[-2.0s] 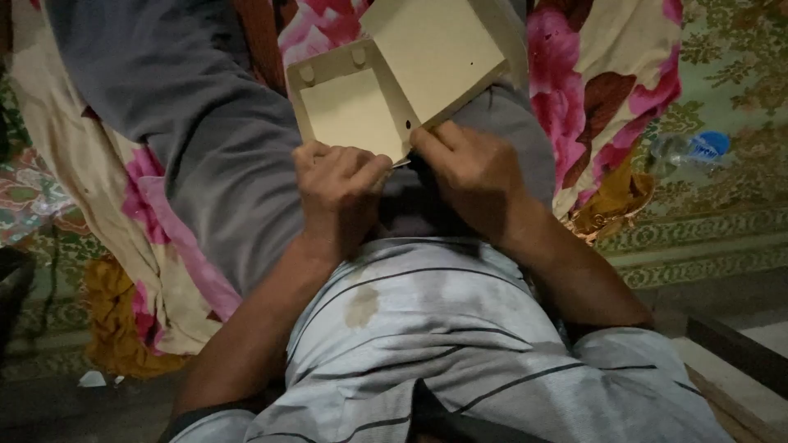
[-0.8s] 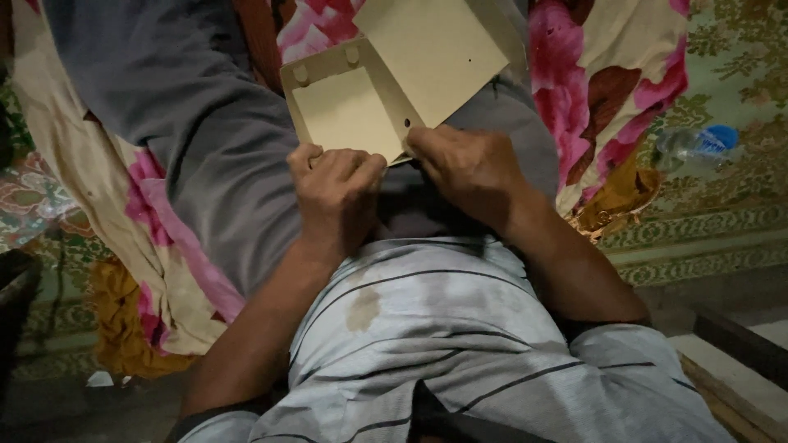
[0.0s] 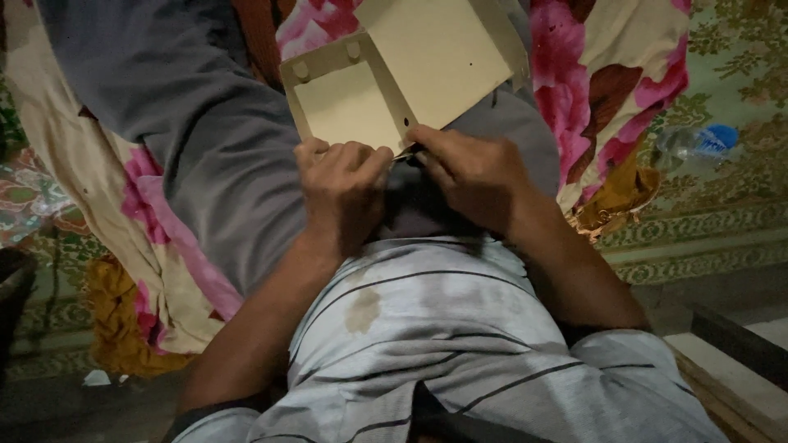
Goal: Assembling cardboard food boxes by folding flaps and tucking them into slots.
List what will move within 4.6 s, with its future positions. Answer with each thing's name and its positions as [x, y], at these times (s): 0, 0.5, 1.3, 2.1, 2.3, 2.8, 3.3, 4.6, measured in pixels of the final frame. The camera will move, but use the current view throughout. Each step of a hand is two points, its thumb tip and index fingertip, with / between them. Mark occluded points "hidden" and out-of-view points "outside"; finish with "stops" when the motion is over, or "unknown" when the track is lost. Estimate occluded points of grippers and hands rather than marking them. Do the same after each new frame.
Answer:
brown cardboard food box with hinged lid: [389, 79] [388, 77] [386, 79] [370, 102] [360, 101] [365, 105] [421, 112] [418, 83]
left hand: [380, 159]/[386, 160] [376, 153]/[386, 162] [381, 148]/[388, 156] [361, 140]/[364, 149] [366, 144]/[369, 150] [407, 152]/[404, 156] [466, 149]/[464, 154] [456, 105]/[454, 111]
right hand: [424, 153]/[409, 131] [428, 153]/[413, 130] [409, 151]/[393, 138] [408, 168]/[411, 130] [391, 149]/[395, 124] [432, 144]/[432, 128] [470, 167]/[493, 138] [470, 167]/[490, 125]

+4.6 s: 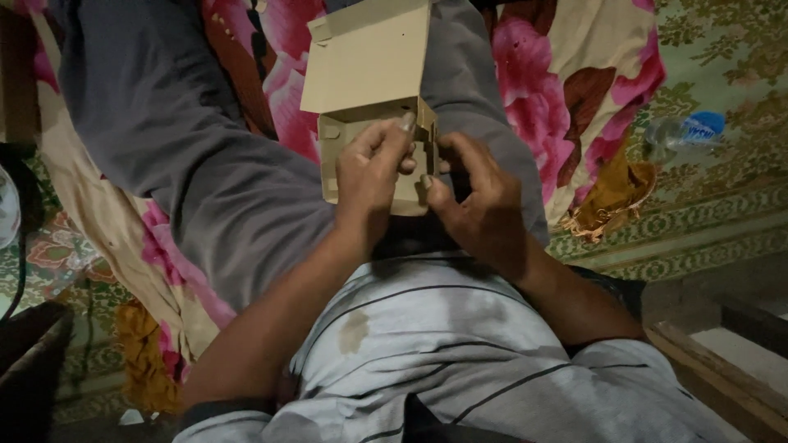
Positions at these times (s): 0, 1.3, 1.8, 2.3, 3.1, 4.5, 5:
left hand: [408, 120]/[414, 126] [426, 144]/[433, 139] [420, 153]/[422, 144] [422, 152]/[424, 147] [425, 154]/[424, 148] [416, 143]/[417, 141] [409, 139]/[414, 136]
right hand: [425, 174]/[439, 134] [457, 148]/[451, 150] [447, 141]/[452, 154] [446, 141]/[451, 156] [447, 148]/[453, 159] [442, 143]/[448, 155] [443, 142]/[451, 157]

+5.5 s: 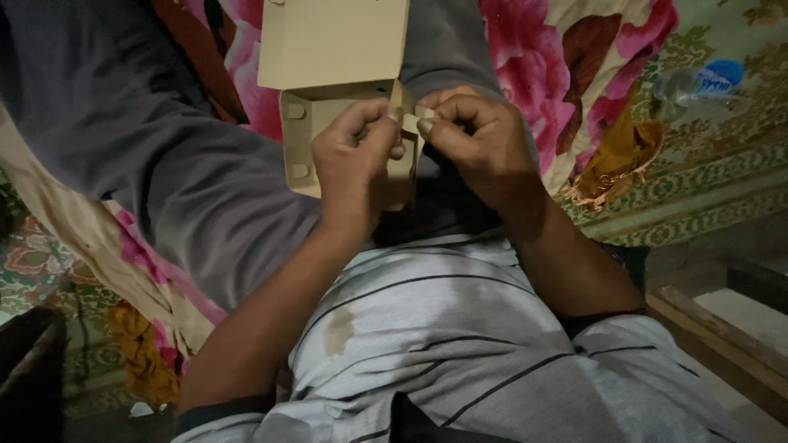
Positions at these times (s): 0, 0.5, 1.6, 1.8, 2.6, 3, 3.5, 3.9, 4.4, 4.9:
brown cardboard food box with hinged lid: [339, 89] [341, 98] [341, 101] [341, 100] [341, 103] [342, 100] [341, 101] [342, 105] stops
left hand: [392, 111]/[397, 108] [396, 137]/[395, 126] [386, 140]/[397, 138] [392, 140]/[398, 142] [388, 141]/[396, 145] [385, 140]/[391, 142] [382, 150]/[387, 142] [383, 151]/[390, 142] stops
right hand: [426, 127]/[431, 141] [421, 128]/[430, 144] [419, 133]/[429, 146] [419, 134]/[425, 148] [417, 138]/[427, 149] [423, 133]/[432, 144] [420, 140]/[406, 118] [412, 141]/[404, 115] [412, 139]/[403, 113] [412, 141]/[409, 120]

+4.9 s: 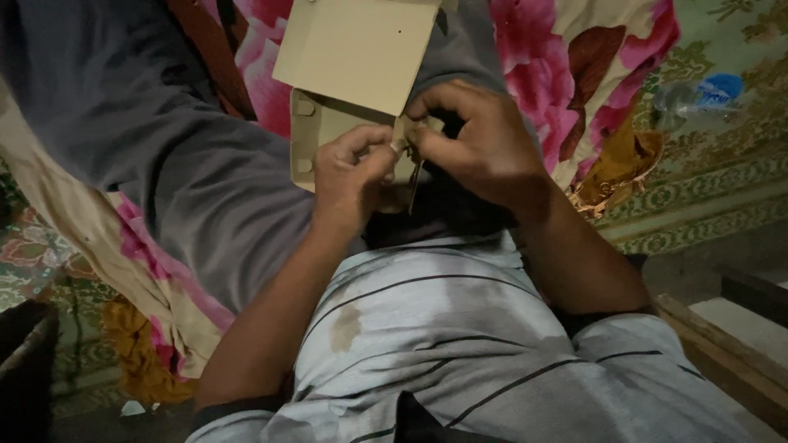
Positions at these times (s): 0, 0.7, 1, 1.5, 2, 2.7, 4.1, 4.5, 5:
left hand: [389, 153]/[398, 145] [385, 148]/[391, 140] [386, 144]/[389, 136] [383, 142]/[386, 134] [385, 144]/[391, 140] [387, 145]/[391, 143] [391, 150]/[390, 143] [393, 147]/[392, 139] [376, 123]/[383, 121]
right hand: [418, 139]/[416, 118] [413, 136]/[415, 115] [412, 134]/[414, 115] [414, 134]/[416, 115] [419, 134]/[412, 108] [417, 135]/[411, 110] [427, 152]/[421, 134] [427, 144]/[416, 136] [427, 133]/[415, 129]

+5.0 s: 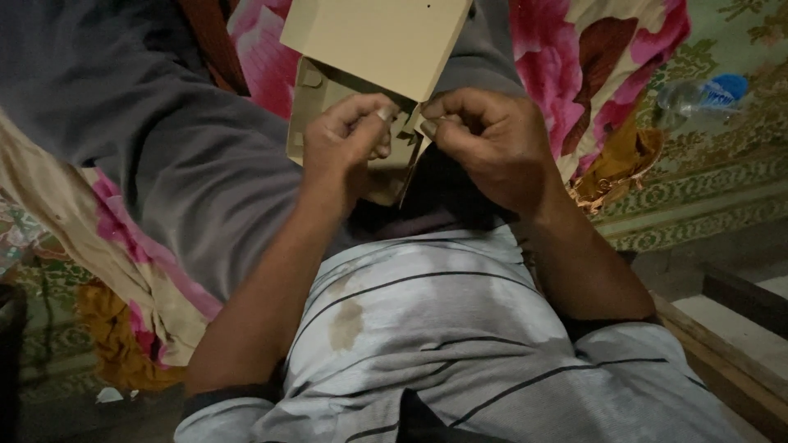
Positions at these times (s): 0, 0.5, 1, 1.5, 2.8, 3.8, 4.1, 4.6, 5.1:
left hand: [385, 111]/[392, 109] [405, 120]/[408, 113] [398, 135]/[406, 127] [393, 131]/[404, 125] [418, 130]/[426, 127] [439, 139]/[425, 147] [414, 141]/[419, 140] [412, 139]/[410, 146] [388, 150]/[382, 160]
right hand: [440, 124]/[428, 120] [435, 126]/[426, 115] [440, 117]/[436, 109] [430, 138]/[394, 108] [441, 130]/[443, 130] [439, 129]/[439, 136] [440, 128]/[438, 130] [440, 127]/[443, 127] [449, 129]/[443, 133]

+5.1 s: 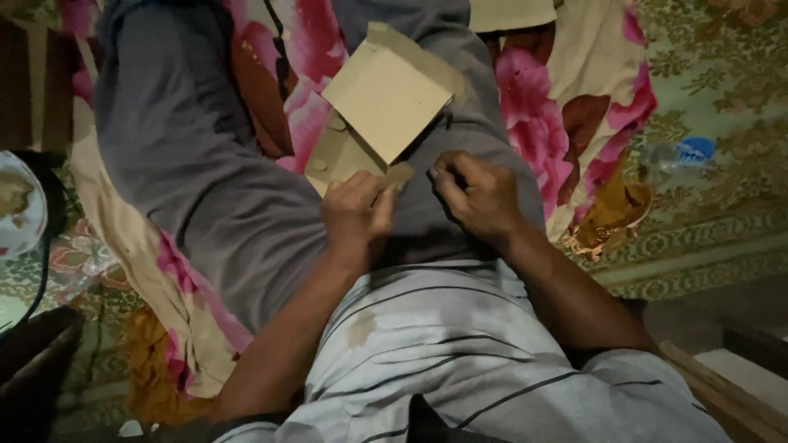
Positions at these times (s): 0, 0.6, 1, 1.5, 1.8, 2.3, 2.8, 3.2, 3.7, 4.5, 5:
brown cardboard food box with hinged lid: [367, 129] [276, 133] [315, 196] [288, 146] [337, 160] [363, 184] [363, 167] [349, 165] [346, 166] [308, 176] [312, 186]
left hand: [395, 185]/[389, 193] [322, 204]/[312, 244] [348, 249]/[340, 297] [342, 245]/[326, 272] [349, 269]/[351, 265] [345, 224]/[339, 240] [326, 210]/[309, 210] [266, 121]/[265, 101] [207, 130]/[182, 111] [371, 123]/[397, 153] [363, 149]/[371, 177]
right hand: [444, 166]/[440, 169] [425, 173]/[429, 170] [419, 174]/[424, 171] [455, 222]/[454, 210] [515, 202]/[487, 173] [435, 131]/[441, 85] [433, 110]/[414, 79] [425, 106]/[406, 82] [421, 102]/[405, 85] [403, 143]/[393, 130] [424, 175]/[427, 138]

